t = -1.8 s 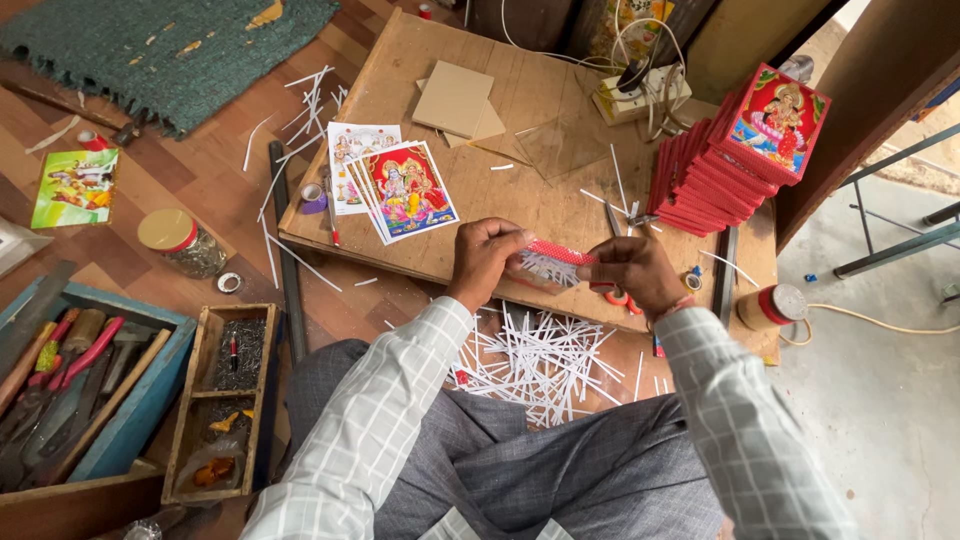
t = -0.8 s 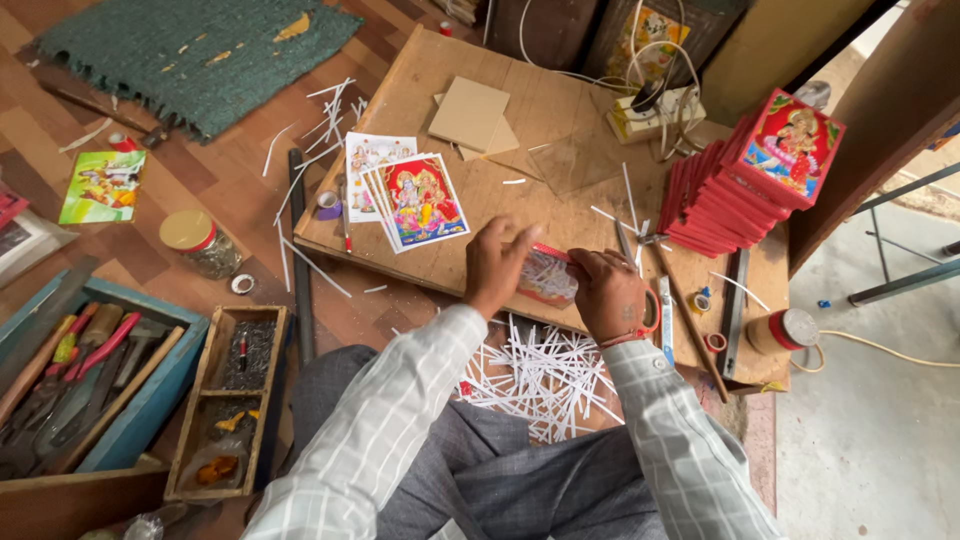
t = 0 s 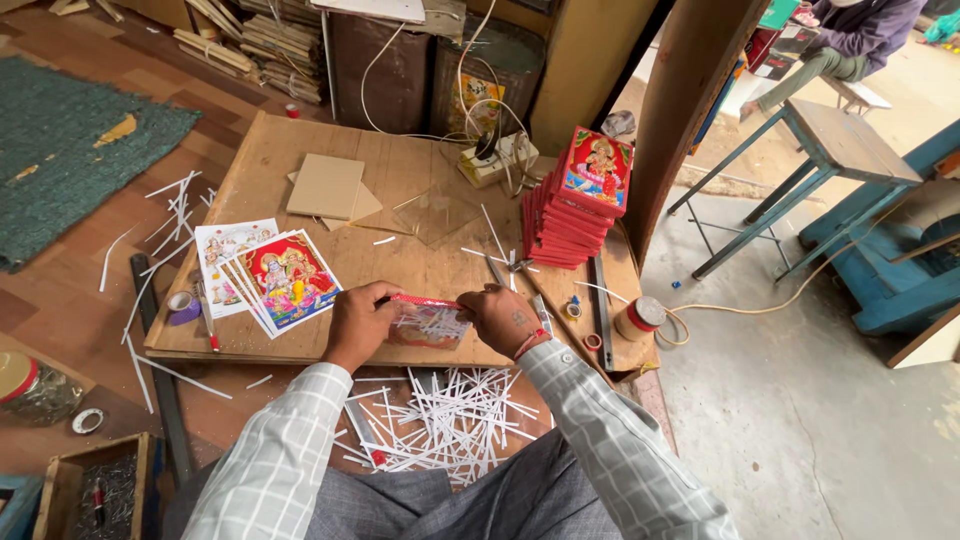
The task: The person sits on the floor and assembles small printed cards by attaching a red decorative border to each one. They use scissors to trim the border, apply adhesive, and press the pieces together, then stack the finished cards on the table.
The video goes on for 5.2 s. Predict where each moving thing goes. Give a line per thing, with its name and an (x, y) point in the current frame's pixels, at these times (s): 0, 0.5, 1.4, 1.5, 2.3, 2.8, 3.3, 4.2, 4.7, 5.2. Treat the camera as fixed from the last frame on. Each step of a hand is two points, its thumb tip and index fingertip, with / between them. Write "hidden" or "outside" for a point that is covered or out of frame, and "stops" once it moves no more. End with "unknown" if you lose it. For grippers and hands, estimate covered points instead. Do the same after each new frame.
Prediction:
red-bordered deity picture card: (429, 322) (450, 330) (412, 337) stops
left hand: (406, 305)/(400, 293) (445, 316)/(446, 303) (435, 425)/(440, 396) (429, 429)/(437, 402) (422, 410)/(423, 403) (365, 380)/(348, 385) (364, 386)/(353, 369) (361, 377)/(355, 369) stops
right hand: (463, 313)/(463, 309) (470, 314)/(462, 313) (461, 356)/(462, 358) (455, 359)/(455, 361) (454, 365)/(450, 368) (459, 365)/(456, 368) (458, 363)/(455, 366) (457, 384)/(461, 375) stops

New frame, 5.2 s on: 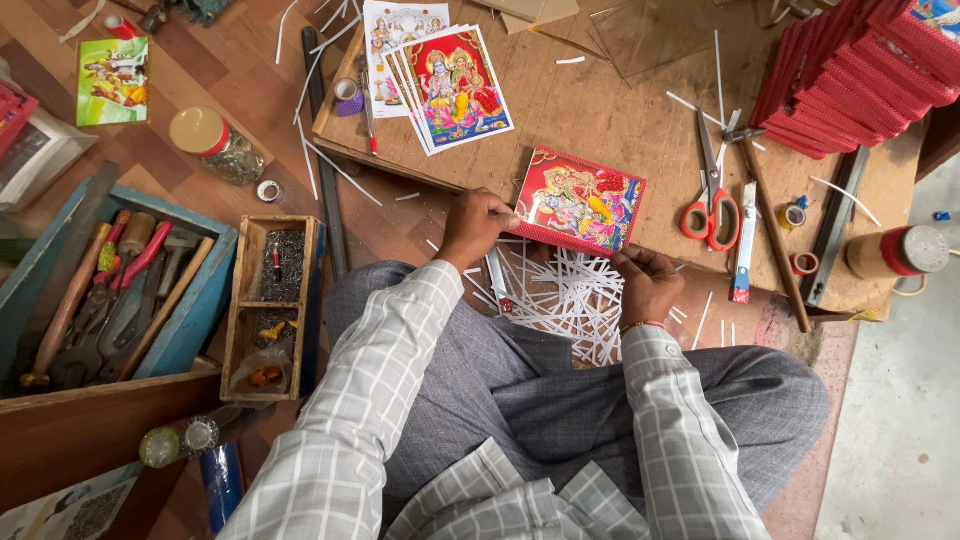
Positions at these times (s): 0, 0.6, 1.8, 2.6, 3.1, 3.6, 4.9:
red-bordered deity picture card: (579, 201) (581, 202) (602, 190) (615, 201) (622, 204) (588, 193) (589, 186)
small roll of red border tape: hidden hidden (544, 264) (613, 240) (664, 223) (663, 217) (684, 204)
left hand: (517, 222)/(508, 217) (518, 223)/(515, 222) (533, 238)/(534, 243) (619, 180)/(612, 180) (624, 178)/(610, 183) (547, 157)/(541, 163) (575, 172)/(586, 160)
right hand: (618, 257)/(626, 250) (634, 255)/(637, 245) (565, 236)/(568, 229) (638, 204)/(639, 192) (646, 188)/(649, 197) (649, 180)/(650, 189) (591, 176)/(588, 167)

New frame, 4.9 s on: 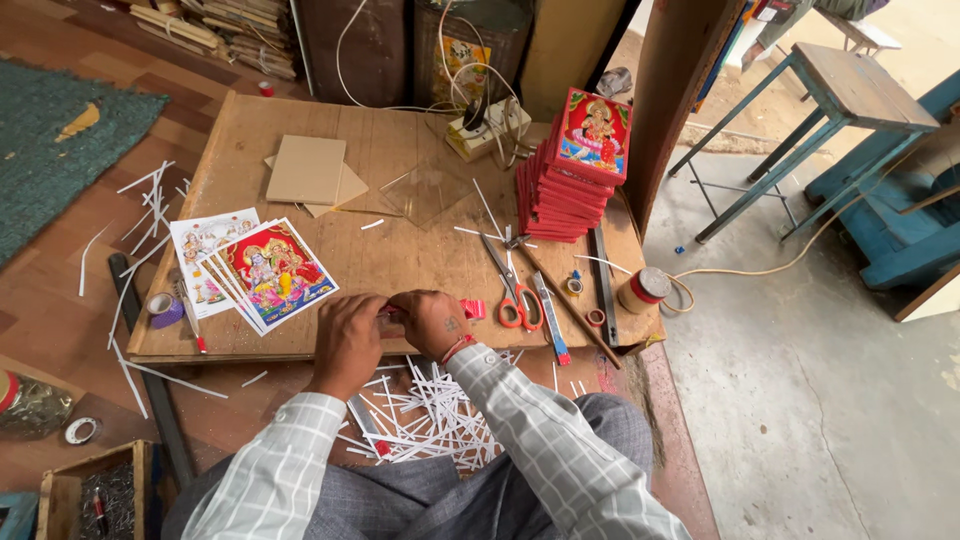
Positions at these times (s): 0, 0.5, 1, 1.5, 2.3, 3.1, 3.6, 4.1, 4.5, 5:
red-bordered deity picture card: (393, 321) (374, 324) (393, 323) (398, 320) (414, 320) (404, 337) (398, 327) stops
small roll of red border tape: (473, 309) (473, 309) (474, 309) (471, 311) hidden (457, 384) (436, 384) (435, 385) (431, 386) (419, 384)
left hand: (376, 315)/(382, 303) (353, 313)/(352, 308) (455, 318)/(459, 300) (475, 311)/(471, 307) (357, 312)/(358, 308) (395, 377)/(400, 380) (377, 361)/(386, 366) (411, 382)/(410, 380) (431, 413)/(418, 395) (414, 407)/(416, 390)
right hand: (395, 313)/(391, 307) (397, 315)/(396, 306) (469, 316)/(476, 290) (487, 300)/(476, 295) (469, 302)/(484, 282) (450, 346)/(448, 348) (444, 352)/(439, 356) stops

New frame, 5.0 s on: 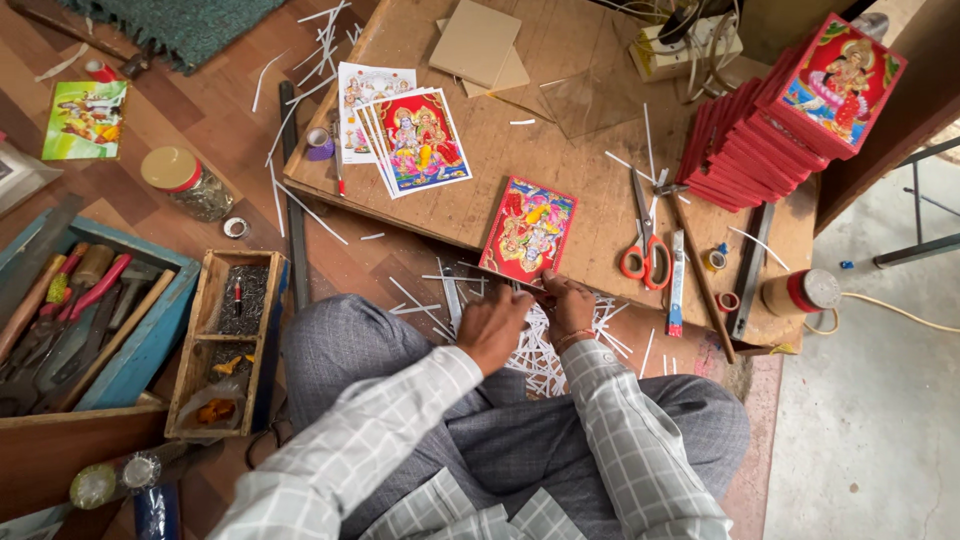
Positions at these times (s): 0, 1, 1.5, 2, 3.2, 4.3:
orange-handled scissors: (645, 240) (645, 240) (645, 240) (645, 240) (644, 227) (499, 372)
left hand: (516, 317)/(523, 302) (479, 278)/(472, 270) (481, 270)/(475, 269) (482, 272)/(476, 270) (501, 268)/(497, 281) (494, 268)/(495, 277)
right hand: (550, 275)/(545, 275) (544, 300)/(549, 286) (547, 292)/(552, 287) (548, 287)/(553, 284) (636, 248)/(659, 239) (499, 373)/(483, 379)

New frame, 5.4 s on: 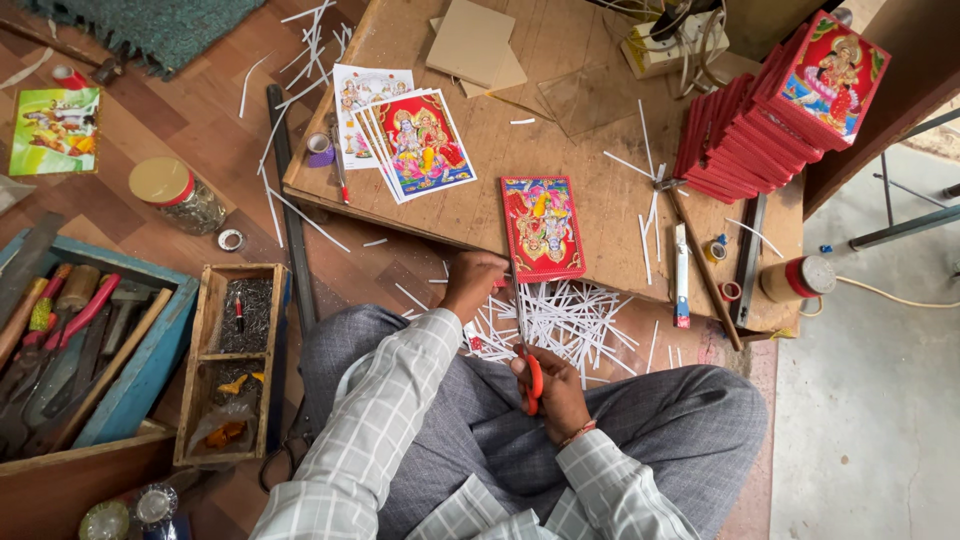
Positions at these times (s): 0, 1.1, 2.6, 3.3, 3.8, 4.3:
red-bordered deity picture card: (543, 228) (549, 218) (554, 225) (561, 231) stops
orange-handled scissors: (526, 348) (645, 264) stops
small roll of red border tape: (499, 282) (442, 207) (438, 213) stops
left hand: (504, 266)/(509, 264) (463, 209)/(440, 173) (549, 228)/(543, 216) (549, 203)/(548, 207) (569, 217)/(557, 218) (549, 199)/(548, 202)
right hand: (515, 361)/(511, 353) (526, 263)/(538, 253) (600, 230)/(608, 216) (614, 218)/(611, 216) (619, 226)/(608, 222) (635, 228)/(668, 212)

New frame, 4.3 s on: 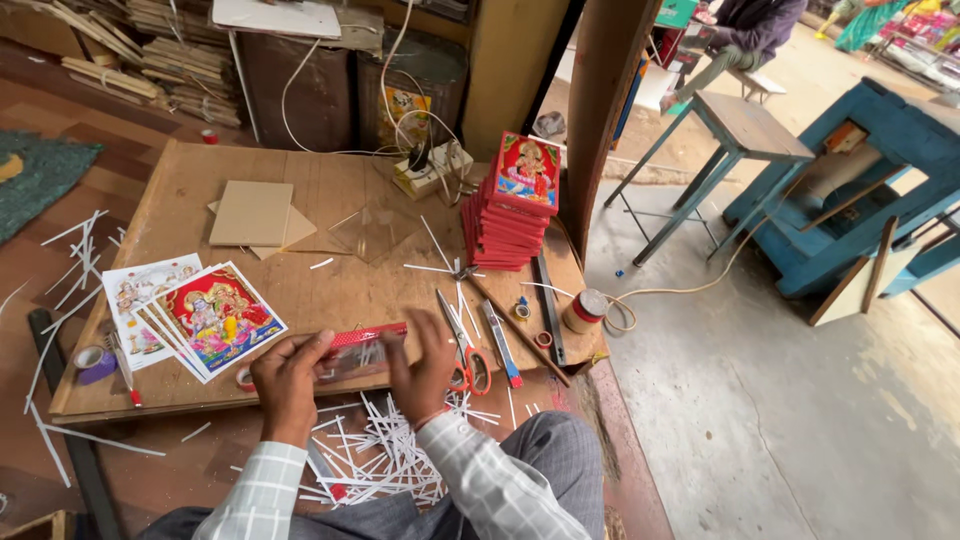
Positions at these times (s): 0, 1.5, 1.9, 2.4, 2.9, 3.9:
blue and red utility knife: (501, 343) (494, 327) (493, 343) (382, 384) (376, 385) (375, 388)
left hand: (323, 333)/(327, 336) (318, 328)/(321, 334) (318, 328)/(323, 336) (317, 339)/(323, 348) (315, 345)/(322, 356) (316, 349)/(321, 359)
right hand: (388, 335)/(408, 314) (492, 343)/(501, 334) (482, 330)/(488, 329) (393, 419)/(391, 371) (388, 419)/(384, 374) (385, 422)/(381, 373)

